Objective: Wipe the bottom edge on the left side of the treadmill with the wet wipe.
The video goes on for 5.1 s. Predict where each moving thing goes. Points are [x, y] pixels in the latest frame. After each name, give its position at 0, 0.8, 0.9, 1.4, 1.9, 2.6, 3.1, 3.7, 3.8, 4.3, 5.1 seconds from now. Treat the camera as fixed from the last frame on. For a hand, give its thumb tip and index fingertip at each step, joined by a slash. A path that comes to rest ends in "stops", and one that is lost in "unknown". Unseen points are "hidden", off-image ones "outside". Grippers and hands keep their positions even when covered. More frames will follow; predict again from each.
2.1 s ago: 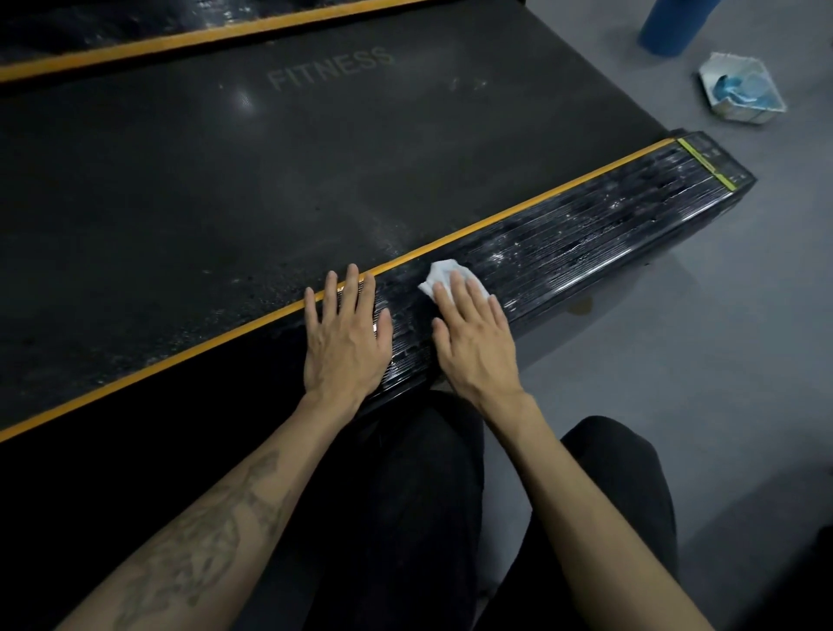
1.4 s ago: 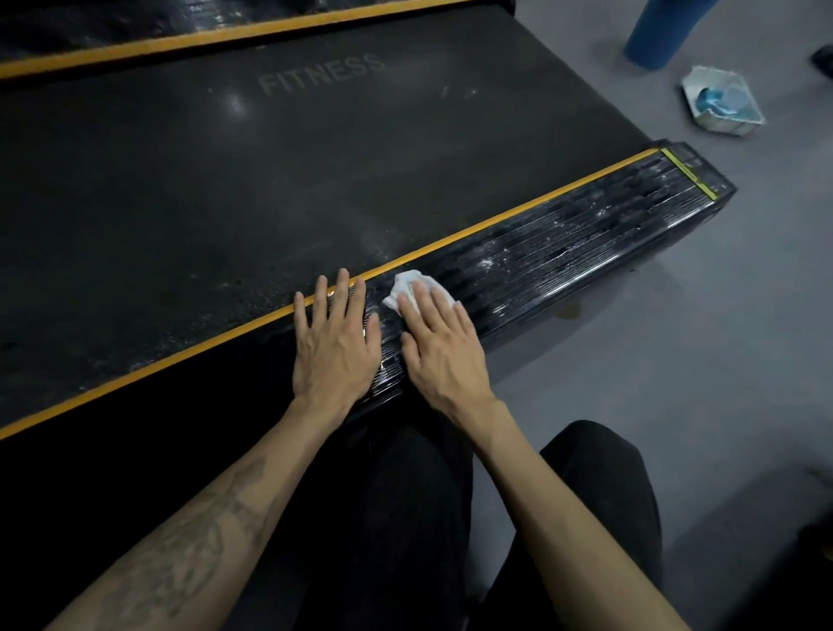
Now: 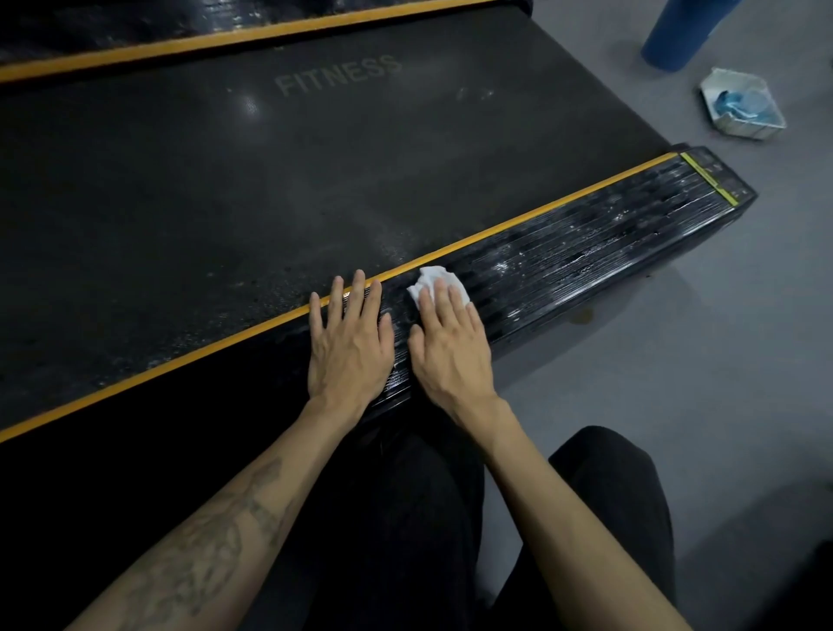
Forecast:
white wet wipe: [437, 285] [420, 271] [415, 269] [438, 259] [421, 259] [448, 250] [450, 260] [464, 255] [462, 263] [449, 273] [474, 275]
left hand: [385, 314]/[369, 280] [382, 314]/[368, 283] [382, 314]/[369, 282] [383, 312]/[368, 281] [383, 313]/[368, 281] [400, 323]/[393, 290] [413, 321]/[395, 285] [417, 320]/[399, 284] stops
right hand: [418, 324]/[424, 286] [414, 311]/[409, 277] [413, 304]/[406, 272] [430, 293]/[429, 261] [416, 292]/[407, 265] [439, 283]/[444, 253] [432, 297]/[438, 261] [453, 287]/[457, 254] [443, 298]/[449, 263] [445, 310]/[440, 274] [467, 311]/[465, 276]

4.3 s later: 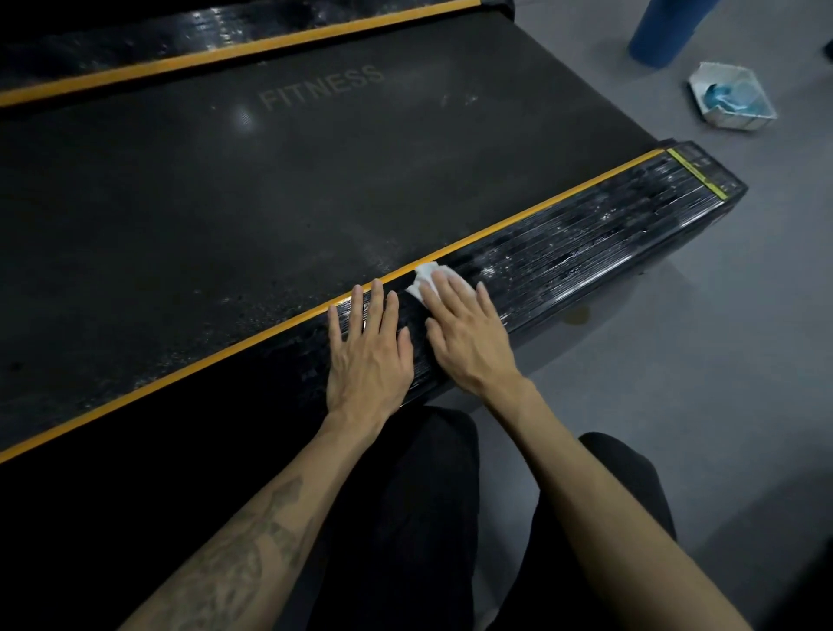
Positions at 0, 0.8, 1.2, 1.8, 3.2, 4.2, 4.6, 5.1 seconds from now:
white wet wipe: [435, 281] [460, 282] [473, 288] [460, 307] [471, 334] [520, 306] [529, 303] [510, 311]
left hand: [402, 328]/[386, 293] [402, 330]/[391, 294] [407, 330]/[393, 293] [409, 330]/[394, 293] [413, 331]/[397, 293] [449, 312]/[430, 276] stops
right hand: [431, 319]/[426, 283] [453, 319]/[452, 283] [465, 324]/[466, 288] [447, 348]/[451, 308] [449, 378]/[463, 332] [505, 342]/[515, 303] [511, 342]/[522, 302] [497, 356]/[506, 309]

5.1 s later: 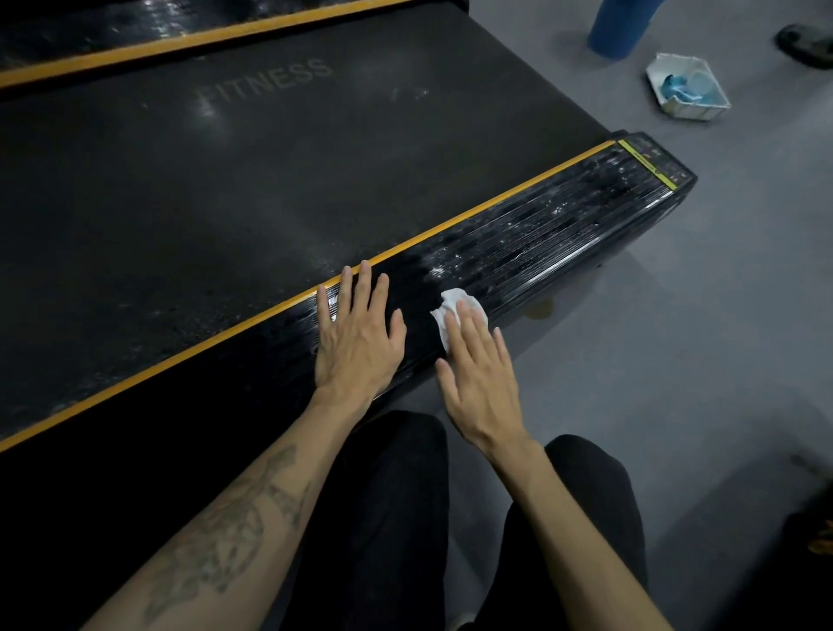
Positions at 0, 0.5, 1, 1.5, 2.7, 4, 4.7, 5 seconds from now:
white wet wipe: [457, 311] [471, 300] [471, 285] [465, 281] [466, 269] [453, 265] [448, 267] [432, 281]
right hand: [444, 358]/[453, 309] [462, 344]/[468, 298] [458, 319]/[466, 280] [443, 316]/[455, 279] [438, 301]/[454, 265] [430, 299]/[437, 265] [443, 297]/[439, 269] [420, 320]/[418, 288]

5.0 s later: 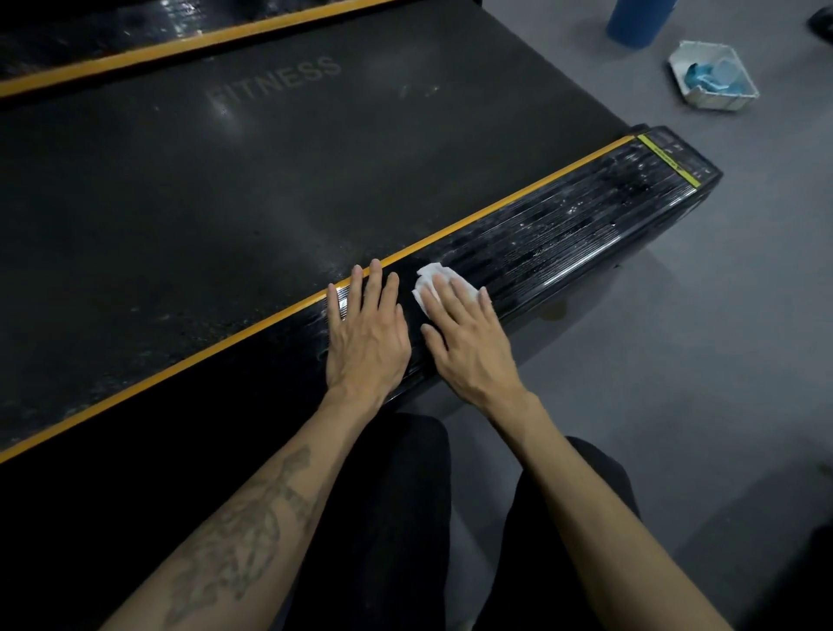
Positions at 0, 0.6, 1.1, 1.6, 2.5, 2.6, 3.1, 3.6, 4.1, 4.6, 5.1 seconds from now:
white wet wipe: [440, 285] [458, 260] [465, 253] [448, 251] [434, 245] [426, 251] [439, 242] [456, 230] [451, 233] [472, 220] [485, 223]
left hand: [394, 306]/[386, 274] [395, 305]/[385, 272] [396, 306]/[384, 272] [396, 307]/[380, 273] [397, 291]/[383, 261] [397, 292]/[383, 262] [399, 289]/[383, 261] [410, 280]/[391, 259] [427, 274]/[406, 246] [433, 276]/[414, 247] [436, 277]/[418, 247]
right hand: [427, 326]/[426, 291] [446, 294]/[449, 263] [448, 281]/[454, 249] [424, 287]/[432, 249] [424, 282]/[417, 249] [428, 286]/[416, 254] [435, 271]/[427, 240] [443, 263]/[442, 231] [449, 266]/[438, 236] [473, 248]/[462, 220] [473, 258]/[471, 225]

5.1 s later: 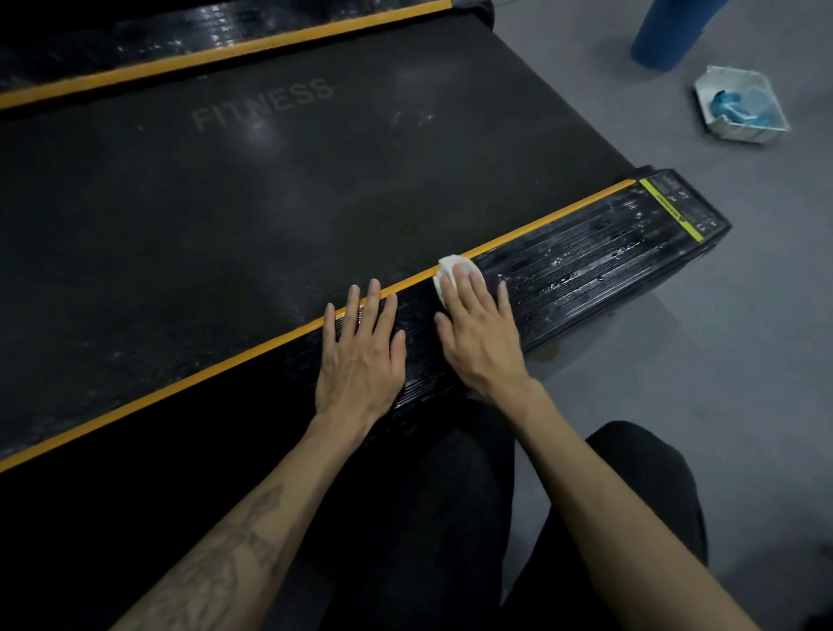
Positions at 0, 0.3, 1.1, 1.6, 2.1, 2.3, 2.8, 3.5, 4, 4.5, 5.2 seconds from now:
white wet wipe: [457, 275] [455, 275] [460, 288] [445, 312] [461, 301] [474, 312] [462, 314] [466, 325] [480, 314] [497, 331] [506, 334]
left hand: [399, 331]/[385, 295] [397, 329]/[386, 294] [404, 331]/[392, 295] [403, 328]/[390, 293] [413, 334]/[405, 297] [412, 331]/[406, 294] [415, 331]/[406, 293] [419, 333]/[407, 296] [422, 333]/[408, 297] [426, 335]/[414, 299] [424, 334]/[415, 297]
right hand: [440, 313]/[445, 273] [447, 312]/[448, 272] [445, 326]/[452, 286] [430, 359]/[434, 315] [450, 341]/[450, 300] [451, 357]/[460, 312] [445, 357]/[450, 314] [448, 370]/[452, 324] [471, 352]/[472, 310] [474, 375]/[483, 329] [485, 376]/[493, 329]

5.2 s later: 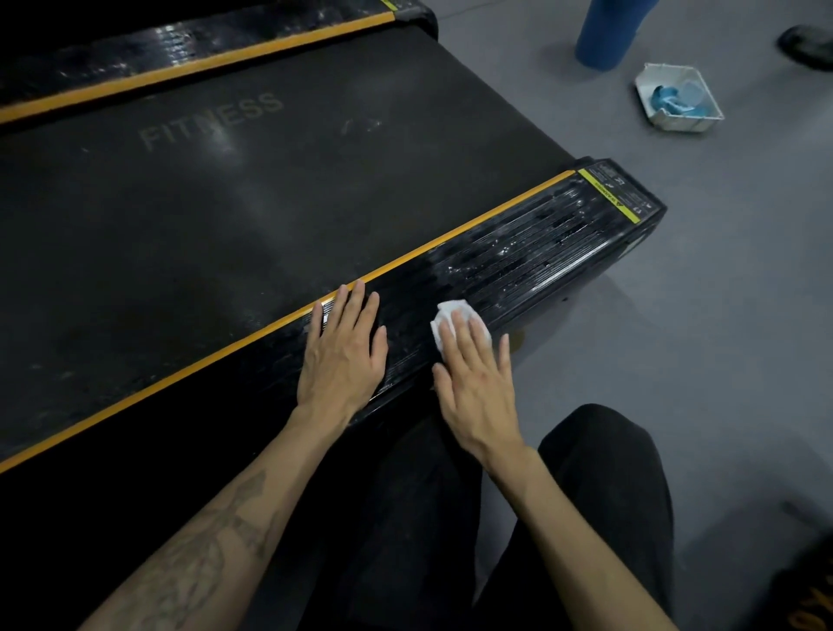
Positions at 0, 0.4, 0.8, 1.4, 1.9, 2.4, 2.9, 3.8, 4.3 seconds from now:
white wet wipe: [457, 321] [464, 323] [463, 318] [498, 296] [464, 305] [472, 278] [476, 282] [450, 277] [465, 260]
left hand: [379, 329]/[368, 293] [384, 315]/[378, 290] [413, 303]/[395, 270] stops
right hand: [439, 363]/[445, 318] [448, 363]/[452, 319] [449, 361]/[454, 316] [481, 333]/[489, 293] [450, 346]/[453, 306] [467, 313]/[465, 278] [459, 316]/[458, 284] [444, 309]/[437, 276] [462, 288]/[458, 258]

